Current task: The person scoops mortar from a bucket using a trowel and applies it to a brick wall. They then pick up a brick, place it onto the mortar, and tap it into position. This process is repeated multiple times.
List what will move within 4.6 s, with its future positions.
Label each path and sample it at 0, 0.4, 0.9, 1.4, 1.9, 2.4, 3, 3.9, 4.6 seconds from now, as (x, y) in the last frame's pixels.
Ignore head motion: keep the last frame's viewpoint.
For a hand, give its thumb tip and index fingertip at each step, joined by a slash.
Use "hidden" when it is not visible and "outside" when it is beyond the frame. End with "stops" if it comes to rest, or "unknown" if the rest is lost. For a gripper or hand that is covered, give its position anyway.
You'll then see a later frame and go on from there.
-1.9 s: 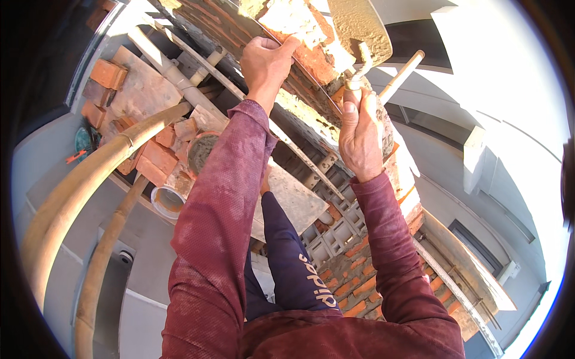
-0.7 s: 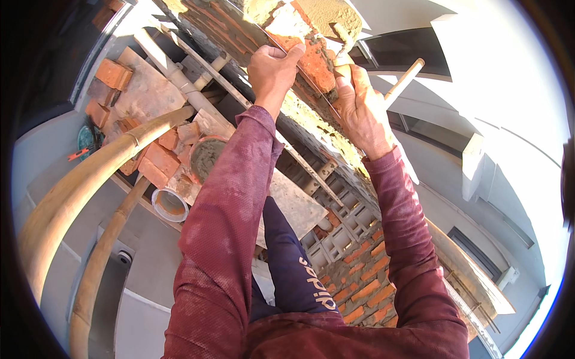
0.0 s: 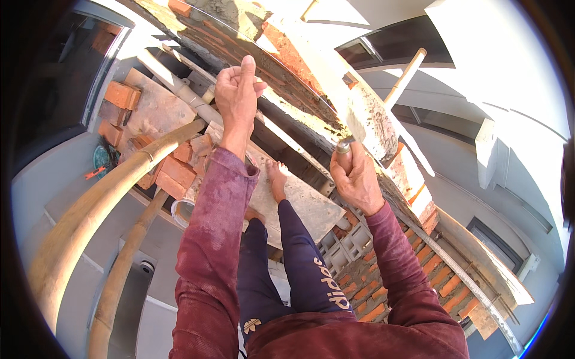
metal masonry trowel: (340, 103) (258, 93) (253, 74) (277, 87) (309, 111) (355, 132) (374, 114) (349, 114) (313, 41)
left hand: (253, 64)/(250, 77) (251, 266)/(240, 255) (260, 273)/(253, 265) (258, 273)/(252, 266) (260, 274)/(253, 267) (264, 222)/(259, 215) (289, 87)/(297, 96) (302, 66)/(312, 38) (293, 66)/(299, 28)
right hand: (331, 160)/(339, 142) (265, 134)/(271, 129) (268, 111)/(275, 112) (292, 122)/(301, 123) (320, 148)/(324, 148) (372, 190)/(379, 176) (372, 171)/(372, 167) (347, 165)/(354, 167) (333, 69)/(331, 60)

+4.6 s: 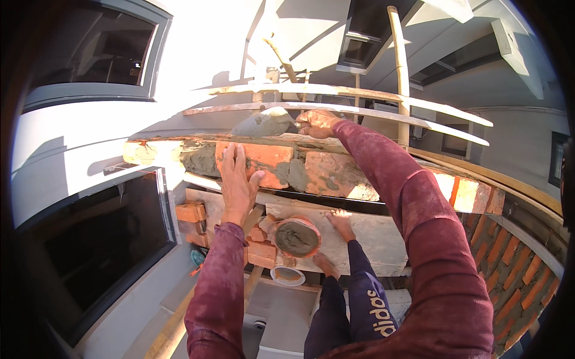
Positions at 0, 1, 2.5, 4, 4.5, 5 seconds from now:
metal masonry trowel: (271, 123) (307, 121) (314, 183) (402, 206) (368, 174) (361, 126)
left hand: (260, 173)/(238, 146) (264, 168)/(245, 142) (263, 163)/(245, 137) (252, 176)/(238, 153) (183, 342)/(182, 338) outside/(129, 355)
right hand: (303, 133)/(300, 122) (358, 130)/(357, 127) (334, 221)/(346, 218) (393, 243)/(401, 227) (402, 220)/(405, 199) (385, 149)/(386, 150)

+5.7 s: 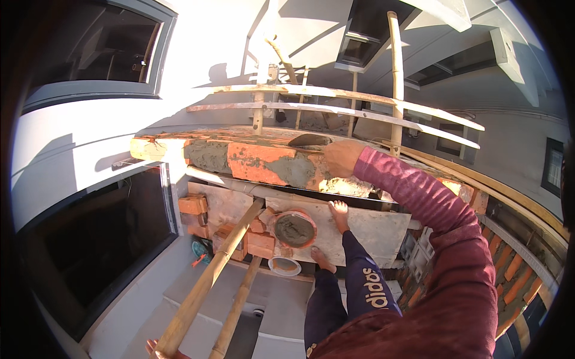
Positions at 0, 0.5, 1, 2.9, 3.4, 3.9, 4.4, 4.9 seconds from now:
metal masonry trowel: (312, 141) (315, 159) (297, 237) (301, 226) (302, 227) (305, 231) (272, 250) (206, 152)
left hand: (155, 352)/(146, 342) (158, 347)/(147, 340) (159, 338)/(143, 337) unknown
right hand: (330, 168)/(336, 165) (327, 183)/(336, 180) (326, 256)/(329, 245) (311, 234)/(315, 232) (316, 238)/(316, 235) (324, 244)/(321, 241) (309, 269)/(308, 264) (237, 175)/(234, 159)

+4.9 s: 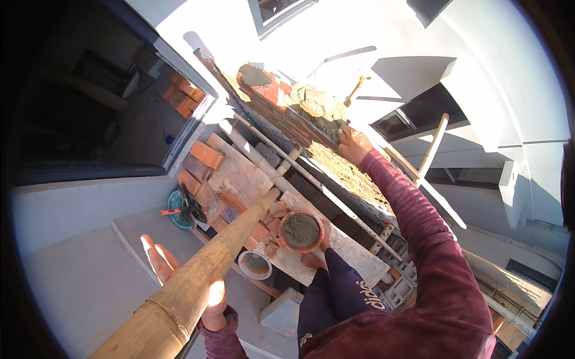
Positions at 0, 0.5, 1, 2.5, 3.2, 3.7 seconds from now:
metal masonry trowel: (323, 111) (306, 113) (315, 120) (299, 238) (302, 244) (315, 138)
left hand: (227, 287)/(158, 264) (235, 311)/(166, 286) (229, 296)/(152, 263) (313, 313)/(307, 303) (285, 297)/(267, 288) (199, 318)/(93, 286)
right hand: (337, 146)/(339, 133) (326, 135)/(331, 130) (333, 125)/(343, 143) (301, 254)/(303, 253) (319, 262)/(320, 261) (330, 183)/(334, 179)

